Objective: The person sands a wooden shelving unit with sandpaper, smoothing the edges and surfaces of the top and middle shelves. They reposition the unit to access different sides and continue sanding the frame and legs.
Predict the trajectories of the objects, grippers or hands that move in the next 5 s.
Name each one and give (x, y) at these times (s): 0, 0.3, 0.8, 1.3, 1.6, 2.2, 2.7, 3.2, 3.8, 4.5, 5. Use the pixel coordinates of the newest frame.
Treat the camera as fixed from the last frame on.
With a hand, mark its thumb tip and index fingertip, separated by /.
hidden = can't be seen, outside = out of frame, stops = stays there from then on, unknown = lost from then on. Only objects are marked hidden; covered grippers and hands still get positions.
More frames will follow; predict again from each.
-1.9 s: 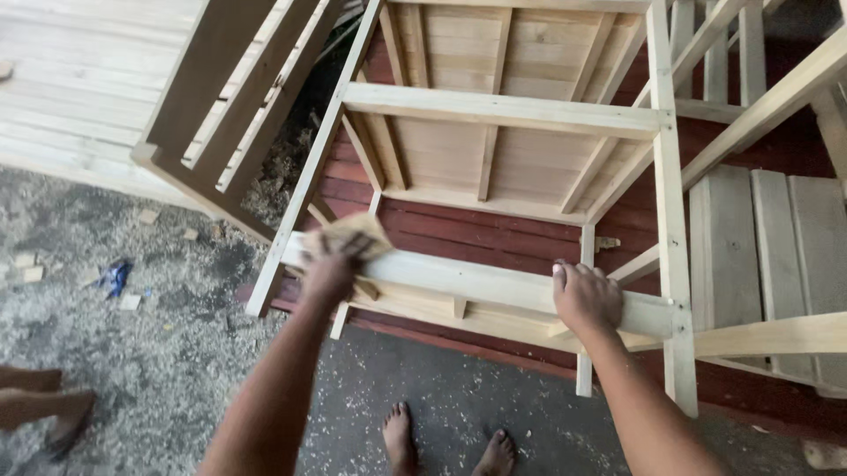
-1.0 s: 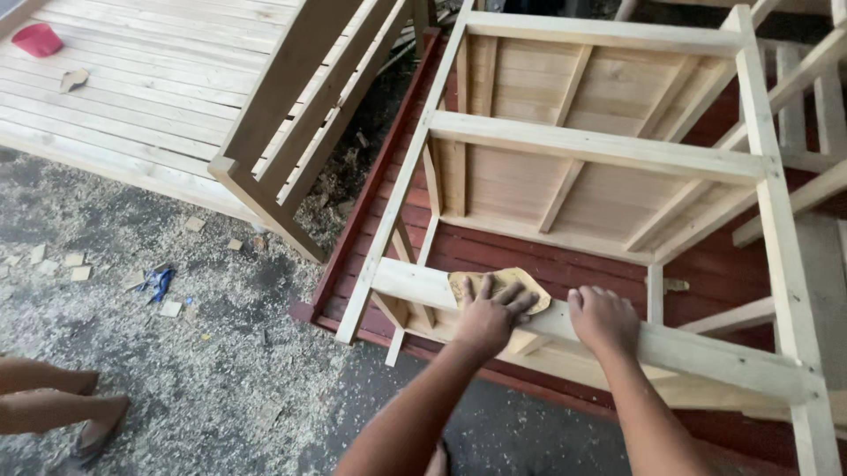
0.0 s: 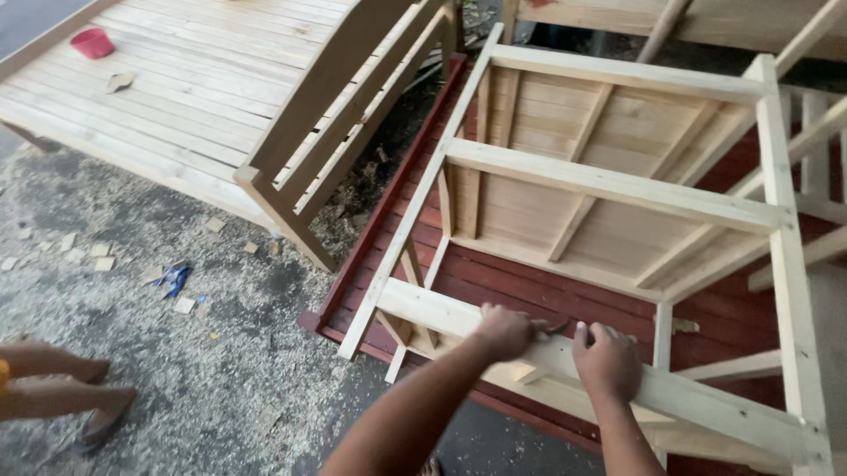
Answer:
sheet of sandpaper, tan and black: (529, 327) (435, 294) (429, 288) (416, 285) (490, 313) (413, 284) (399, 278) (399, 278) (433, 283) (499, 312) (476, 307)
left hand: (522, 333)/(531, 327) (453, 309)/(468, 295) (439, 335)/(461, 301) (429, 319)/(454, 300) (481, 344)/(493, 324) (433, 312)/(424, 289) (420, 303)/(411, 285) (414, 309)/(416, 284) (442, 317)/(445, 290) (481, 343)/(495, 320) (460, 339)/(463, 312)

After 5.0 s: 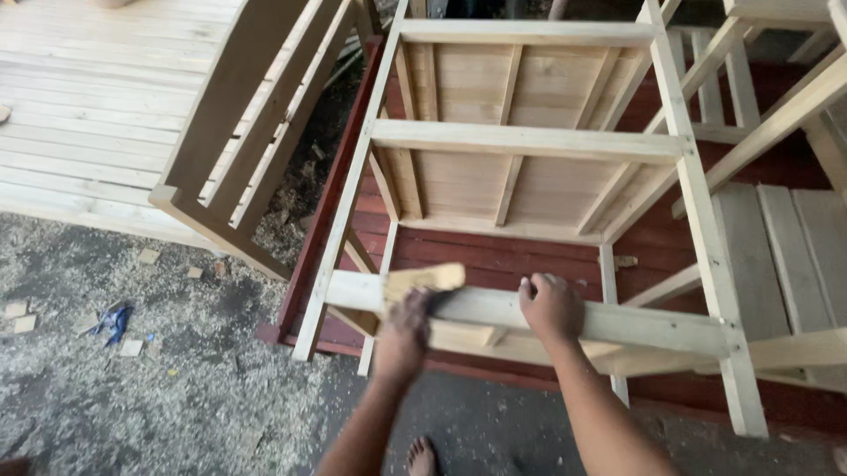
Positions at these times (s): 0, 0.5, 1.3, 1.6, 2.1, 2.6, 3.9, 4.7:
sheet of sandpaper, tan and black: (425, 284) (347, 274) (541, 303) (565, 310) (598, 314) (473, 299) (545, 309) (637, 331)
left hand: (414, 318)/(413, 292) (382, 293)/(388, 270) (548, 337)/(581, 322) (558, 341)/(594, 326) (624, 334)/(645, 321) (486, 309)/(503, 298) (561, 322)/(577, 309) (653, 346)/(675, 319)
right hand: (525, 281)/(535, 292) (542, 315)/(551, 286) (662, 356)/(685, 312) (718, 376)/(691, 313) (697, 374)/(711, 318) (704, 379)/(725, 322) stops

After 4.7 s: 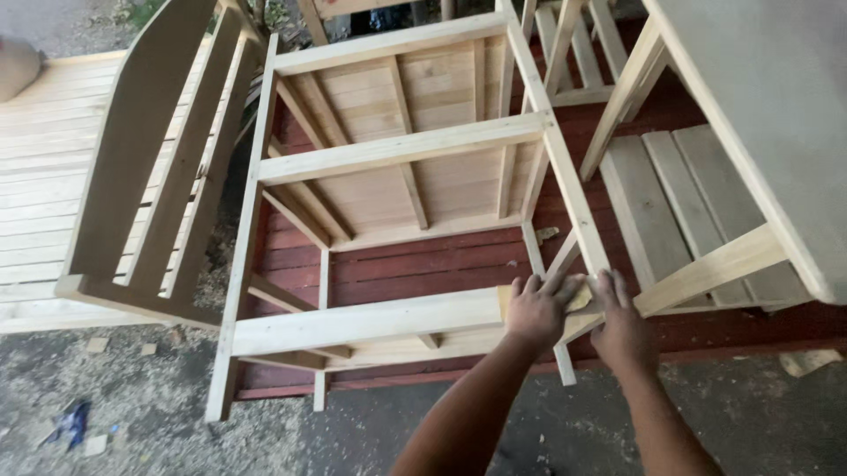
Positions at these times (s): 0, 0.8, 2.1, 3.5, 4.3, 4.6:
sheet of sandpaper, tan and black: (543, 299) (539, 300) (488, 298) (546, 297) stops
left hand: (558, 310)/(573, 279) (518, 336)/(555, 313) (496, 325)/(533, 318) (565, 312)/(579, 287) (582, 299)/(575, 261) (587, 297)/(588, 259)
right hand: (605, 329)/(609, 270) (595, 329)/(603, 267) (584, 328)/(596, 266) (578, 324)/(600, 264) (571, 318)/(608, 264) (577, 323)/(608, 270)

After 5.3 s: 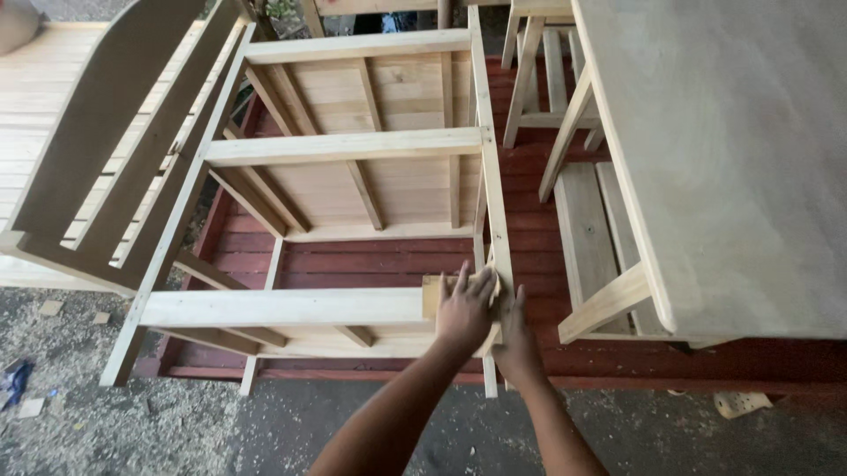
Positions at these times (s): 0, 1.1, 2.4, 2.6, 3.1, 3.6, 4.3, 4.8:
left hand: (492, 308)/(497, 277) (505, 310)/(510, 281) (514, 297)/(512, 271) (504, 296)/(504, 272) (501, 298)/(503, 275) (498, 294)/(499, 276) (502, 302)/(504, 287) (499, 312)/(504, 290)
right hand: (495, 338)/(526, 281) (486, 330)/(521, 274) (496, 337)/(521, 286) (486, 323)/(522, 278) (492, 334)/(520, 279) stops

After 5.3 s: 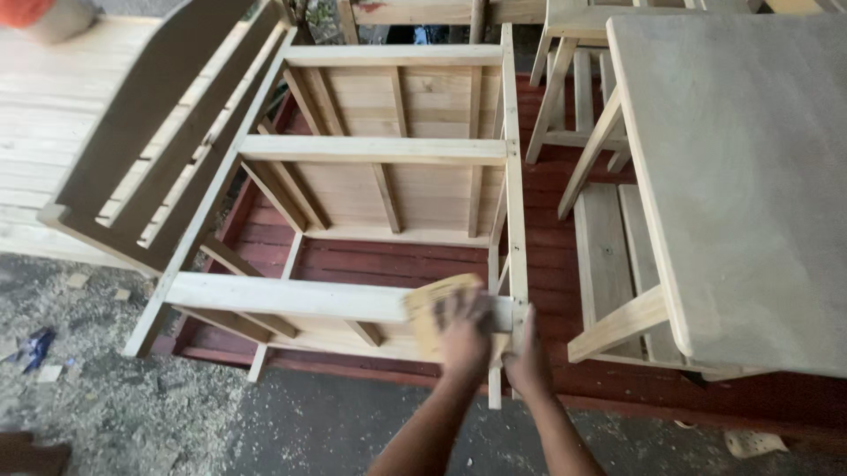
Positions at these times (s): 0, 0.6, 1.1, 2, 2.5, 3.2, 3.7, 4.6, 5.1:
sheet of sandpaper, tan and black: (450, 315) (461, 310) (419, 308) (312, 303) (291, 308) (190, 298) (201, 296) (213, 273) (254, 190)
left hand: (471, 308)/(466, 296) (484, 312)/(487, 288) (455, 308)/(449, 288) (351, 301)/(355, 283) (325, 303)/(329, 281) (240, 290)/(233, 267) (246, 280)/(247, 262) (215, 293)/(213, 268) (253, 215)/(253, 193)
right hand: (500, 345)/(537, 305) (505, 344)/(532, 302) (510, 352)/(536, 303) (519, 359)/(542, 300) (528, 359)/(553, 301) (513, 324)/(539, 293) (393, 310)/(411, 277) (267, 324)/(284, 282) (234, 318)/(253, 291)

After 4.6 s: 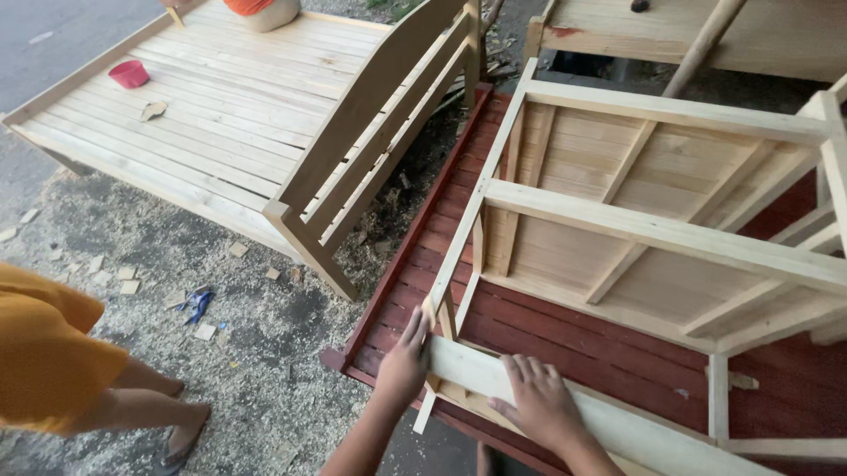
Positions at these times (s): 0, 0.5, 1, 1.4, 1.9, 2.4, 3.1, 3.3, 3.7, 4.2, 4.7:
sheet of sandpaper, tan and black: (427, 317) (472, 230) (483, 205) (479, 240) (479, 249) (478, 271) (479, 282) (492, 263) (494, 266) (495, 259) (486, 279)
left hand: (428, 340)/(427, 310) (467, 256)/(469, 232) (483, 228)/(486, 203) (476, 258)/(483, 234) (481, 259)/(485, 229) (477, 272)/(473, 244) (461, 249)/(477, 256) (469, 244)/(486, 250) (470, 251)/(487, 260) (472, 236)/(495, 242) (472, 243)/(497, 248)
right hand: (487, 399)/(506, 351) (441, 373)/(455, 342) (455, 302)/(472, 269) (429, 331)/(461, 294) (431, 333)/(469, 294) (438, 325)/(474, 286) (437, 327)/(471, 290) (438, 324)/(469, 286) (441, 328)/(471, 290) stops

